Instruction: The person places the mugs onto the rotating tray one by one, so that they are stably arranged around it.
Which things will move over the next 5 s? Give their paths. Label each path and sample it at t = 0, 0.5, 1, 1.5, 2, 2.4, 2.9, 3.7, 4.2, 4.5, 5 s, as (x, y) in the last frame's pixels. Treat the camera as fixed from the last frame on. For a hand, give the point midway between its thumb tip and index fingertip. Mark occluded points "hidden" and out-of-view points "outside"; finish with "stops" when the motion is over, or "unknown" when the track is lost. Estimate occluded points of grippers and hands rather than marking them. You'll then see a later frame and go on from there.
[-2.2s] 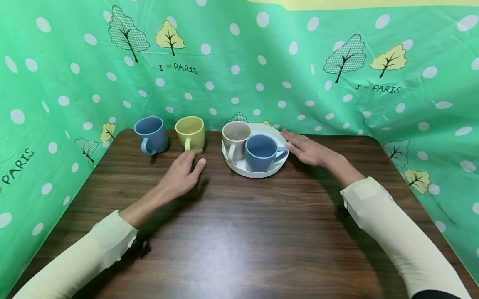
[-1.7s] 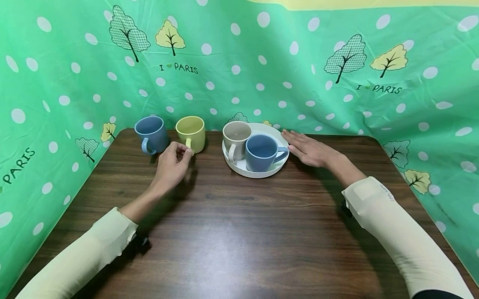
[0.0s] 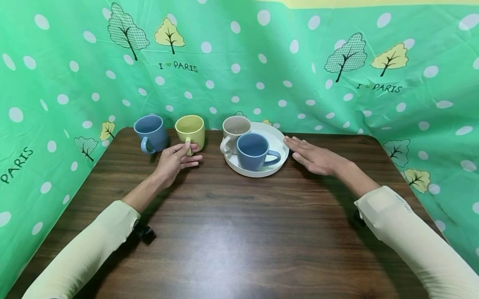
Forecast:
blue mug: (253, 152) (249, 151) (247, 150) (245, 149) (243, 148) (242, 148) (241, 147) (236, 144) (235, 141) (234, 140) (234, 137)
beige mug: (236, 132) (236, 130) (237, 128) (238, 126) (239, 125) (240, 124) (240, 123) (245, 121) (248, 121) (250, 122) (253, 123)
left hand: (200, 143) (200, 143) (200, 144) (199, 145) (200, 143) (199, 145) (197, 147) (195, 151) stops

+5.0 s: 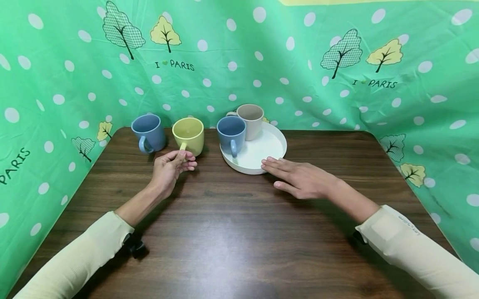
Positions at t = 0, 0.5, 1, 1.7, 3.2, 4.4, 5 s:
yellow-green mug: (189, 136) (188, 137) (190, 138) (193, 138) (203, 139) (213, 138) (221, 137)
blue mug: (231, 135) (234, 131) (235, 128) hidden (236, 125) (238, 119) (238, 119)
beige mug: (251, 120) (256, 121) (259, 122) hidden (265, 125) stops
left hand: (196, 152) (195, 153) (197, 154) (197, 155) (205, 156) (215, 157) (224, 155)
right hand: (277, 177) (267, 178) (257, 177) unknown

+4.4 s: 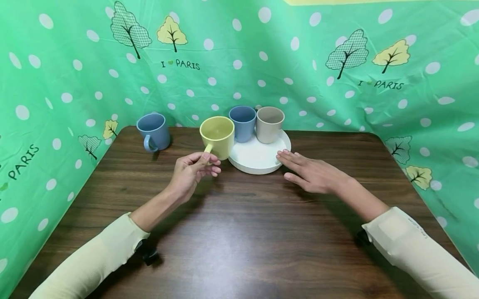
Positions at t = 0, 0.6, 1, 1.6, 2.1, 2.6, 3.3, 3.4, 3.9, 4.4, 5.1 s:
yellow-green mug: (218, 137) (226, 136) (233, 137) (240, 137) (244, 139) (243, 139) (242, 139) (242, 139) (237, 137) stops
left hand: (220, 156) (228, 155) (236, 156) (247, 155) (255, 155) (258, 156) (258, 155) (258, 155) (254, 153) stops

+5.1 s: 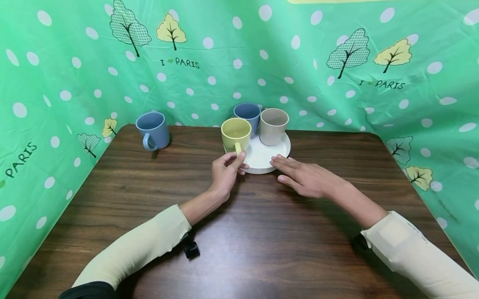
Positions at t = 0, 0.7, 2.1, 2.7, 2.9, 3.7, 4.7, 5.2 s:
blue mug: (248, 116) (251, 118) (252, 118) (252, 118) (253, 118) (255, 118) stops
left hand: (253, 153) (246, 153) (197, 141) (189, 141) (185, 141) (168, 140) (155, 142) (149, 142)
right hand: (283, 171) (291, 160) (296, 155) (296, 157) stops

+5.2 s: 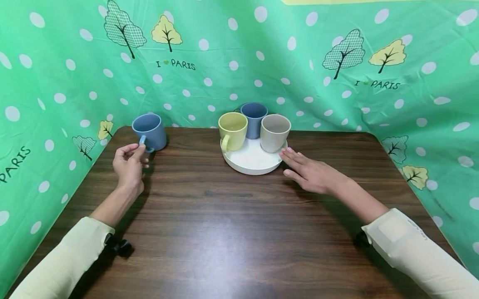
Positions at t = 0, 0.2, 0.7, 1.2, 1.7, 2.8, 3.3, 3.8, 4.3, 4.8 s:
blue mug: (149, 132) (149, 132) (149, 132) (149, 132) (149, 132) (148, 134) (152, 135) (160, 137) (168, 140) (175, 144)
left hand: (146, 144) (146, 144) (149, 144) (150, 140) (153, 139) (152, 142) (156, 144) (161, 148) (168, 152) (176, 157)

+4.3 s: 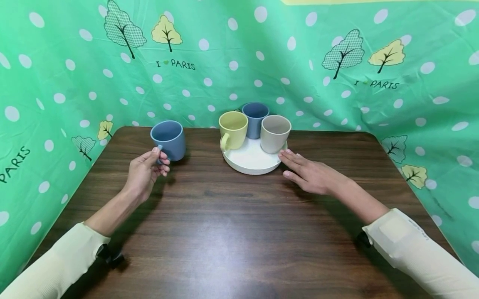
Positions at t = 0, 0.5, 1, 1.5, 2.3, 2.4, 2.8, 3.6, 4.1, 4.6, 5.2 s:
blue mug: (168, 140) (176, 143) (183, 145) (192, 148) (205, 153) (206, 152) (210, 152) (217, 153) (223, 150) (231, 149) (236, 145)
left hand: (168, 152) (176, 157) (184, 160) (192, 164) (202, 169) (202, 169) (206, 169) (213, 170) (219, 169) (227, 166) (234, 162)

